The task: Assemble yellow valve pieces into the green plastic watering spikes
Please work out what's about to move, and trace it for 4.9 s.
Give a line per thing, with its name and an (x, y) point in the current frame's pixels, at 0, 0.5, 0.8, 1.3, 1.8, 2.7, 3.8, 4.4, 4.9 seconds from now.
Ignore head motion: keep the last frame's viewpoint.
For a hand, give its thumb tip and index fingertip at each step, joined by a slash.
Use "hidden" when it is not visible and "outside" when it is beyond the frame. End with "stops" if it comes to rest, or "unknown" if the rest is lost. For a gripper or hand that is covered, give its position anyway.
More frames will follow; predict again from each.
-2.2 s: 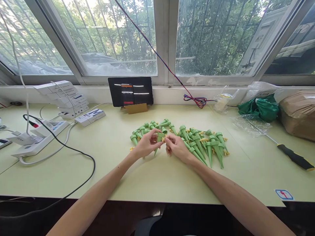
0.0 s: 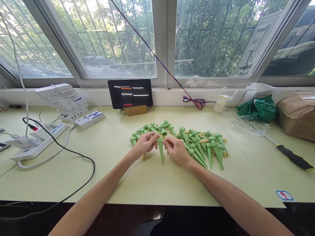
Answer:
green plastic watering spike: (161, 147) (178, 131) (184, 132) stops
left hand: (160, 134)/(159, 140) (158, 133)/(157, 140) (159, 134)/(158, 141) (159, 135)/(157, 142) (160, 135)/(158, 142) (160, 135)/(158, 143) (156, 137)/(155, 138) (161, 140)/(162, 134) (159, 135)/(158, 136)
right hand: (163, 142)/(165, 148) (184, 127)/(181, 130) (188, 124)/(187, 130) (186, 124)/(189, 131) (188, 124)/(192, 131) (192, 126)/(193, 129) (162, 152)/(166, 158) stops

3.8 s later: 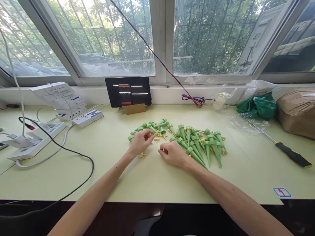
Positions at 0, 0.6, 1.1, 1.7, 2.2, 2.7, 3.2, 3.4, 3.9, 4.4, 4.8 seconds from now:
green plastic watering spike: hidden hidden hidden hidden hidden hidden hidden hidden hidden (153, 137) (146, 137)
left hand: (155, 136)/(154, 137) (160, 138)/(161, 132) (158, 134)/(157, 134) (156, 134)/(155, 134) (156, 135)/(154, 134) (156, 136)/(154, 134) (159, 139)/(158, 138) (161, 141)/(160, 141) (161, 145)/(160, 144) (155, 130)/(154, 130) (145, 122)/(148, 128)
right hand: (160, 150)/(165, 156) (160, 151)/(165, 156) (160, 151)/(165, 156) (161, 151)/(164, 155) (161, 152)/(163, 156) (161, 151)/(163, 156) (163, 141)/(159, 134) (161, 138)/(157, 135) (162, 136)/(156, 140) (161, 138)/(156, 145) (164, 137)/(164, 145)

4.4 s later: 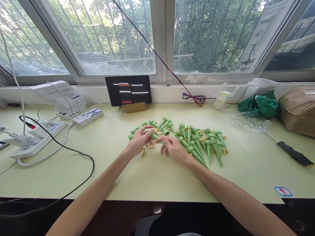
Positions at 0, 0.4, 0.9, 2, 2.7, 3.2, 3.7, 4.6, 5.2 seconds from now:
green plastic watering spike: (154, 136) (146, 136) (144, 137) (146, 138) (152, 139) (157, 140) (155, 140) (157, 144) (158, 144)
yellow valve piece: hidden hidden hidden (161, 146) (161, 147) (162, 143) (162, 139) stops
left hand: (155, 129)/(154, 129) (145, 121)/(149, 127) (145, 122)/(151, 129) (149, 125)/(153, 131) (154, 129)/(154, 128) (156, 132)/(157, 129) (155, 130)/(153, 135) (159, 135)/(157, 140) (159, 138)/(160, 139)
right hand: (161, 137)/(157, 144) (164, 136)/(165, 144) (162, 141)/(161, 144) (163, 146)/(158, 144) (161, 148)/(160, 150) (162, 143)/(158, 146) (162, 139)/(160, 140) stops

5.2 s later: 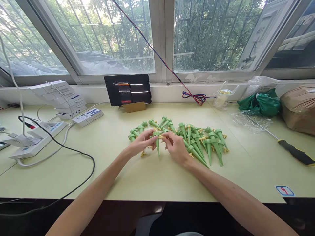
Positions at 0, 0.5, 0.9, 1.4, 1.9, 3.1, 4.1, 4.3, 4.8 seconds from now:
right hand: (163, 138)/(161, 139) (164, 139)/(160, 140) (163, 139)/(160, 142) (163, 139)/(161, 142) (163, 139)/(161, 142) (161, 139)/(163, 141) (162, 140)/(163, 142) stops

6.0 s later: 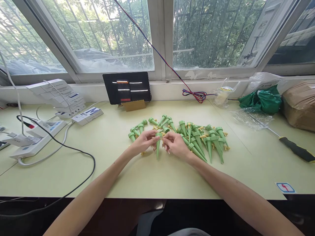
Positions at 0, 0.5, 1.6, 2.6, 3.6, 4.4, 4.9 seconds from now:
green plastic watering spike: (158, 144) (158, 143) (158, 143) (156, 144) (154, 147) (162, 149) (164, 148)
left hand: (162, 139)/(161, 138) (162, 138)/(161, 137) (162, 139)/(162, 139) (160, 135)/(161, 139) (163, 138)/(165, 142) (163, 141)/(156, 147) (163, 140)/(160, 145)

